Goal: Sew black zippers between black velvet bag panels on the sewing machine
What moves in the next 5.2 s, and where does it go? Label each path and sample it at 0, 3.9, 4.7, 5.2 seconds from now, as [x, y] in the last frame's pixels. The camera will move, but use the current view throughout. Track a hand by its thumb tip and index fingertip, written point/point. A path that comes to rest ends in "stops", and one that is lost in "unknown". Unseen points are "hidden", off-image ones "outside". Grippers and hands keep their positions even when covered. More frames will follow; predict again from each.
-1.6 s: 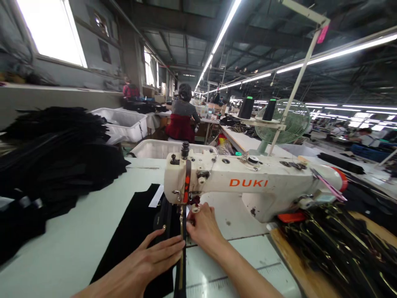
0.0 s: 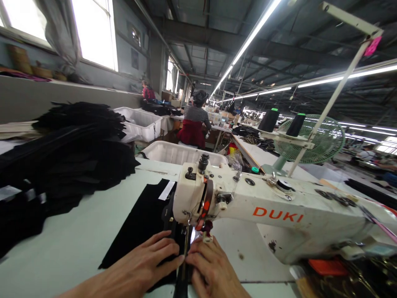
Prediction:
black velvet panel with leather trim: [155, 228] [227, 266] [226, 261] [227, 260]
left hand: outside/[189, 258] [167, 296]/[176, 271] [157, 294]/[184, 262] [158, 288]/[187, 257]
right hand: [197, 267]/[183, 266] [191, 291]/[179, 260] [194, 287]/[182, 263] [194, 286]/[182, 264]

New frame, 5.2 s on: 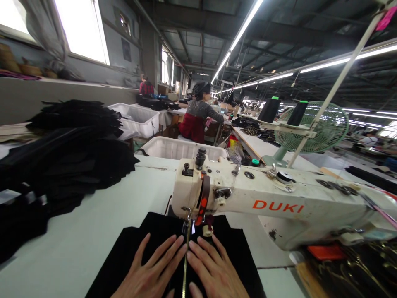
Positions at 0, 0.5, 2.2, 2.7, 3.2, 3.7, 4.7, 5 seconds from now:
black velvet panel with leather trim: [228, 251] [228, 247] [237, 285] [236, 288] [238, 295] [237, 289] [237, 293] outside
black zipper with gold teeth: [185, 265] [187, 260] [190, 276] [190, 282] [189, 292] [191, 294] [189, 288] outside
plain black velvet panel: [149, 251] [151, 246] [142, 282] outside [134, 294] [130, 297] outside outside
left hand: [163, 279]/[189, 250] [177, 280]/[193, 243] outside outside outside outside outside outside
right hand: [198, 275]/[185, 256] [201, 268]/[186, 245] outside outside outside outside outside outside

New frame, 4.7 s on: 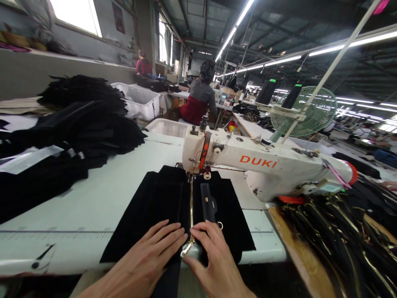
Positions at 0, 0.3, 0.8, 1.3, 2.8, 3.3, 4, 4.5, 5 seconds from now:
black velvet panel with leather trim: [223, 214] [222, 213] [223, 213] [223, 215] hidden hidden [217, 186] [218, 187] [221, 183]
black zipper with gold teeth: [192, 211] [191, 213] [192, 210] [191, 209] hidden hidden [190, 185] [189, 184] hidden
plain black velvet panel: [155, 211] [154, 213] [155, 212] [156, 212] hidden hidden [164, 176] [166, 171] [166, 170]
right hand: [188, 256]/[188, 233] [186, 268]/[192, 271] [197, 239]/[187, 235] [193, 239]/[185, 241] unknown

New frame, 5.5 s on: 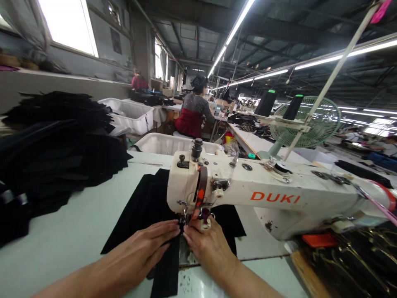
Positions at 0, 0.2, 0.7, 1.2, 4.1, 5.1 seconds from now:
black zipper with gold teeth: hidden hidden hidden hidden outside [179, 284]
left hand: [167, 248]/[183, 233] [167, 244]/[182, 233] [162, 248]/[187, 232] [169, 243]/[186, 225] unknown
right hand: [185, 231]/[183, 232] [185, 230]/[184, 232] [187, 230]/[182, 229] [189, 226]/[183, 223] outside [195, 271]/[189, 247]

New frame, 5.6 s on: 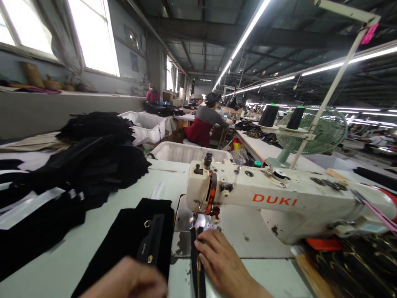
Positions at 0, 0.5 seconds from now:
black velvet panel with leather trim: [133, 244] [167, 250]
left hand: [165, 247]/[168, 246] [181, 216]/[181, 216]

